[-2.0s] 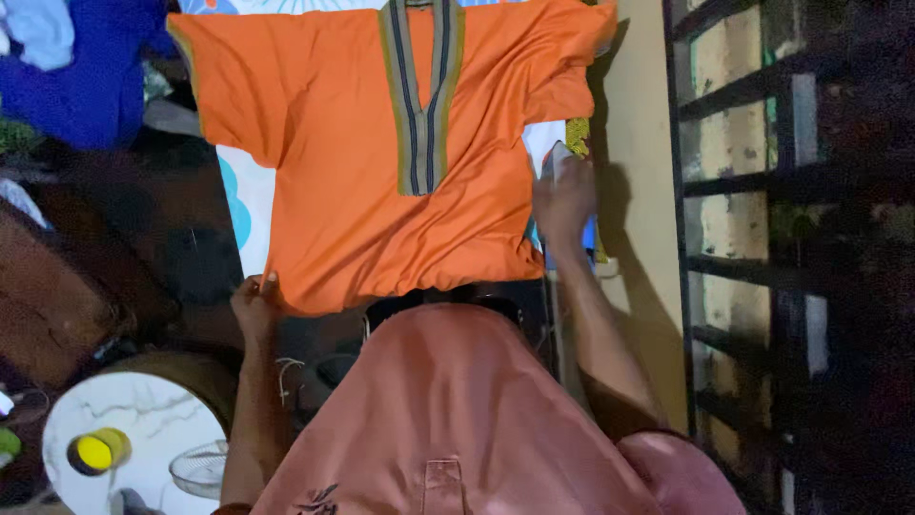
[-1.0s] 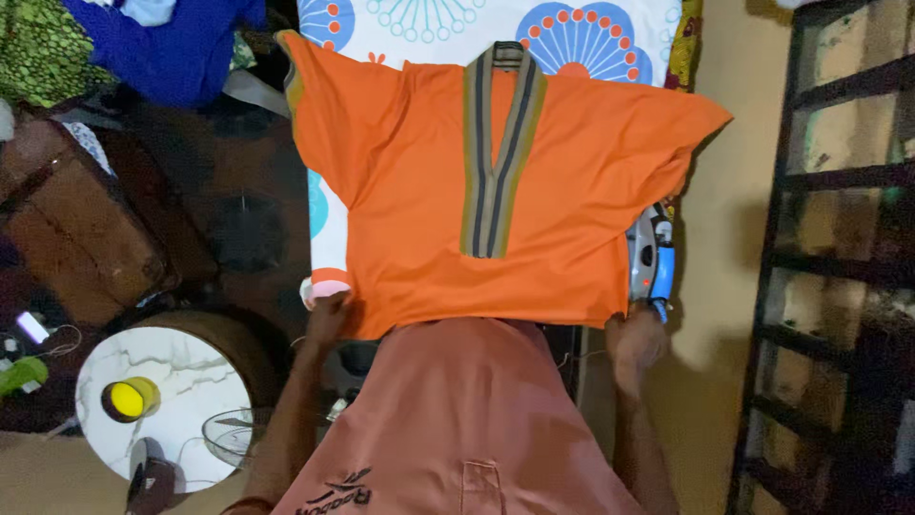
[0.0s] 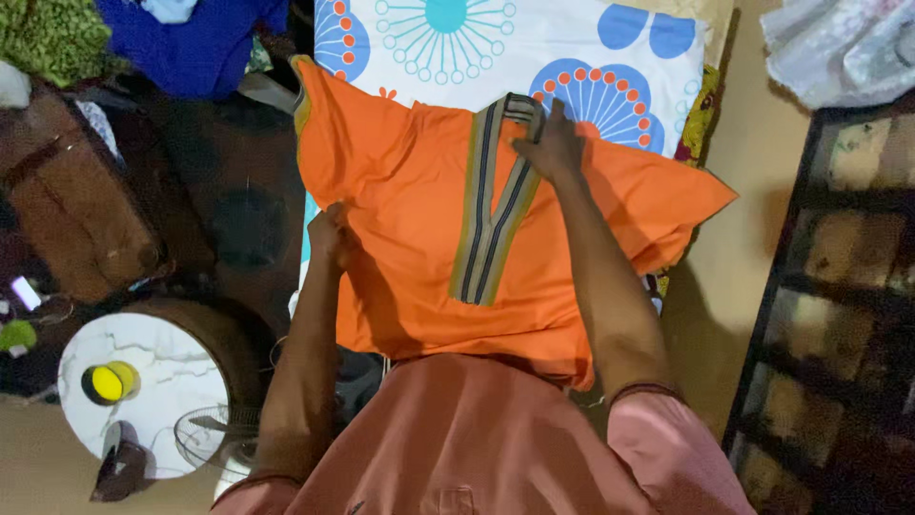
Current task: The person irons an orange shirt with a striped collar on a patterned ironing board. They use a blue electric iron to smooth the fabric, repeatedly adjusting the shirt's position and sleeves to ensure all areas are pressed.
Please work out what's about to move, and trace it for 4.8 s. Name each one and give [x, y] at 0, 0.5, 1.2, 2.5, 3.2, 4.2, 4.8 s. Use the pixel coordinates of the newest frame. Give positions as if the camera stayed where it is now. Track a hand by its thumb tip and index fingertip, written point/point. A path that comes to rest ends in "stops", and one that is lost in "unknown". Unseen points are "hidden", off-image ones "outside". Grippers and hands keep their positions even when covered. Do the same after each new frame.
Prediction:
orange shirt with striped collar: [479, 236] [508, 255] [512, 263] [510, 261] [512, 251] [525, 241] [512, 250]
blue and grey electric iron: [652, 293] [652, 293] [652, 293] [624, 372] [422, 215] [429, 216] [429, 216]
left hand: [340, 207]/[335, 224] [405, 254]/[395, 272] [380, 265]/[377, 277] [372, 255]/[374, 259] [367, 252]/[367, 253] [371, 257]/[376, 256] [360, 253]/[365, 258]
right hand: [516, 142]/[553, 103] [650, 172]/[650, 173] [666, 259]/[695, 269] [616, 381]/[627, 387] [408, 212]/[422, 213] [723, 269]/[756, 277] [542, 219]/[573, 208]

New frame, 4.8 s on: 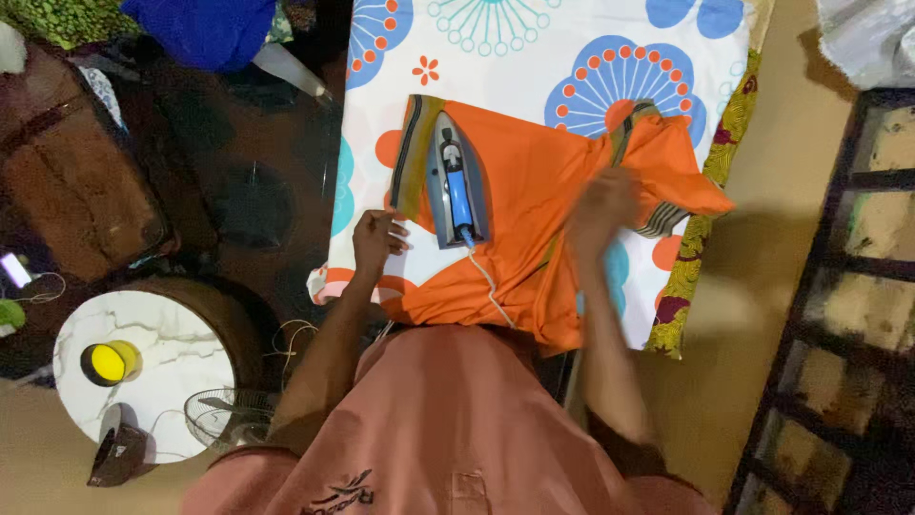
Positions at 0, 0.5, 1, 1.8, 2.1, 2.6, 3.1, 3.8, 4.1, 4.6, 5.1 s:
blue and grey electric iron: [456, 183] [445, 160] [444, 165] [445, 182] [438, 213] [469, 195] [461, 164] [444, 155] [447, 149] [518, 155] [462, 155]
left hand: [387, 212]/[391, 219] [388, 208]/[390, 218] [391, 205]/[389, 195] [390, 199]/[379, 193] [391, 196]/[380, 190] [393, 212]/[383, 196] [410, 212]/[404, 177] [402, 222]/[402, 185] stops
right hand: [578, 185]/[611, 175] [436, 149]/[459, 114] [431, 150]/[452, 123] [433, 167]/[452, 137] [425, 202]/[445, 182] [457, 178]/[485, 152] [449, 147]/[473, 122] [433, 142]/[446, 109] [437, 132]/[455, 104] [516, 129]/[540, 121] [454, 138]/[479, 107]

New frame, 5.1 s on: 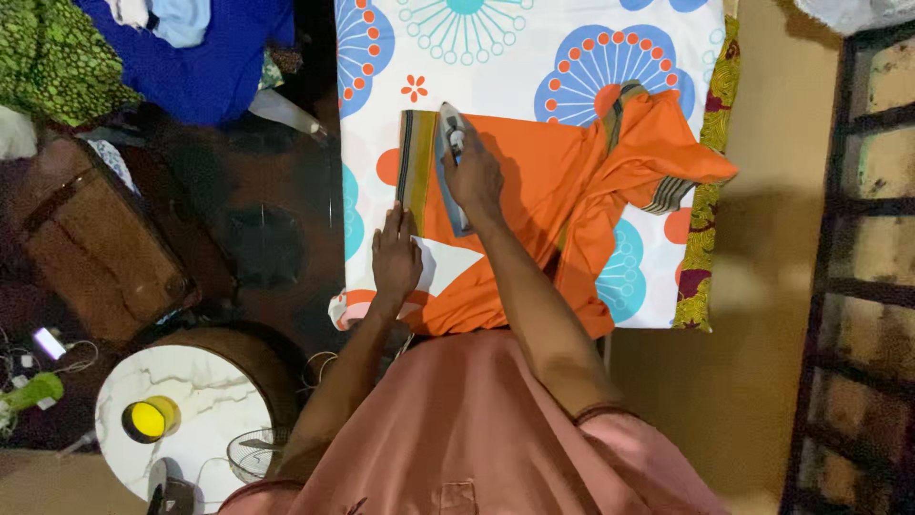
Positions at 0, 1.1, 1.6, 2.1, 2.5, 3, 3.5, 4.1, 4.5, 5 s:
blue and grey electric iron: [457, 169] [460, 183] [554, 184] [544, 166] [528, 196] [546, 185] [550, 167] [535, 172] [511, 200] [490, 203]
left hand: [411, 242]/[405, 210] [415, 244]/[406, 209] [418, 243]/[407, 209] [416, 244]/[405, 208] [453, 211]/[440, 181] [530, 105]/[531, 100] [511, 125]/[511, 107] [471, 218]/[456, 185] [459, 223]/[447, 190] [455, 229]/[438, 193]
right hand: [446, 154]/[466, 121] [448, 169]/[467, 143] [548, 161]/[573, 147] [539, 144]/[569, 120] [519, 178]/[550, 157] [537, 176]/[571, 166] [544, 156]/[576, 141] [529, 158]/[558, 145] [497, 187]/[518, 162] [479, 193]/[495, 164]

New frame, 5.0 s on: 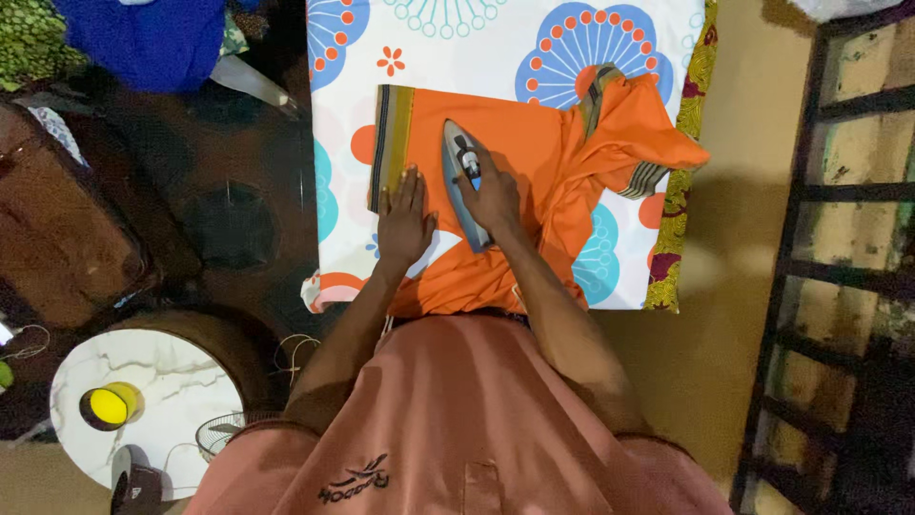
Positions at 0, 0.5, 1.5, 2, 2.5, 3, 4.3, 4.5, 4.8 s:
blue and grey electric iron: [472, 186] [469, 177] [504, 172] [517, 175] [481, 193] [478, 184] [485, 197] [486, 195] [476, 194]
right hand: [460, 175]/[476, 145] [459, 168]/[477, 139] [504, 155]/[512, 134] [523, 156]/[532, 145] [473, 186]/[490, 160] [471, 176]/[491, 151] [477, 189]/[492, 165] [480, 193]/[497, 172] [468, 190]/[480, 163]

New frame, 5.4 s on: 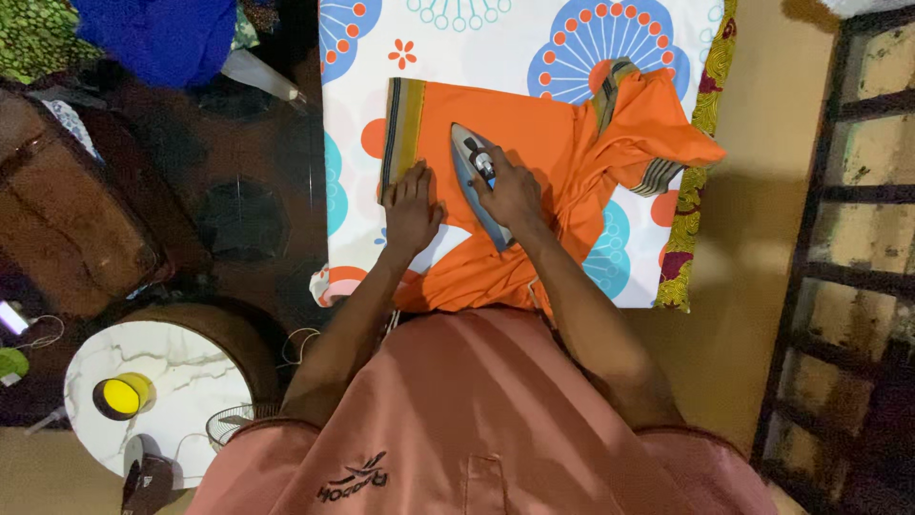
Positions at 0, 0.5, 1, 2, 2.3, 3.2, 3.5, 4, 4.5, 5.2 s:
blue and grey electric iron: [482, 183] [481, 180] [481, 180] [480, 181] [482, 182] [480, 178] [492, 172] [507, 167] [516, 177] [522, 181]
left hand: [441, 203]/[426, 168] [436, 187]/[418, 151] [447, 218]/[458, 193] [443, 208]/[427, 171] [442, 211]/[449, 182] [439, 208]/[450, 177] [448, 207]/[452, 165] [443, 203]/[449, 164] [452, 204]/[456, 172] [464, 178]/[462, 145]
right hand: [474, 179]/[485, 151] [475, 177]/[487, 150] [473, 175]/[490, 152] [474, 177]/[494, 158] [474, 178]/[495, 160] [473, 175]/[495, 158] [484, 167]/[507, 152] [504, 168]/[525, 160] [512, 171]/[538, 173] [514, 173]/[542, 167]

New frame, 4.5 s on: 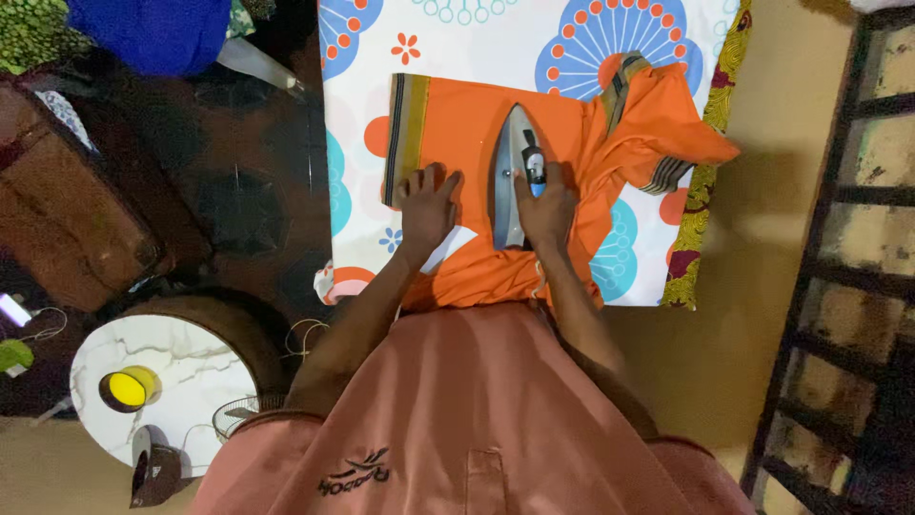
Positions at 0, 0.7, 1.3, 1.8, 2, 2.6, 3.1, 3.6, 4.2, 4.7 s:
blue and grey electric iron: [519, 179] [525, 182] [527, 180] [526, 180] [525, 179] [486, 160] [465, 166] [483, 186] [524, 191] [535, 193]
left hand: [453, 205]/[457, 173] [466, 178]/[464, 145] [485, 145]/[454, 135] [427, 154]/[425, 140] [420, 159]/[417, 165] [404, 187]/[412, 187] [407, 187]/[412, 191] [442, 195]/[447, 158] [428, 200]/[420, 172] [440, 203]/[437, 179]
right hand: [515, 173]/[541, 175] [517, 174]/[545, 168] [520, 171]/[547, 166] [518, 171]/[546, 162] [516, 170]/[543, 161] [473, 155]/[496, 144] [459, 167]/[479, 148] [477, 183]/[499, 171] [528, 179]/[547, 182] [547, 184]/[563, 184]

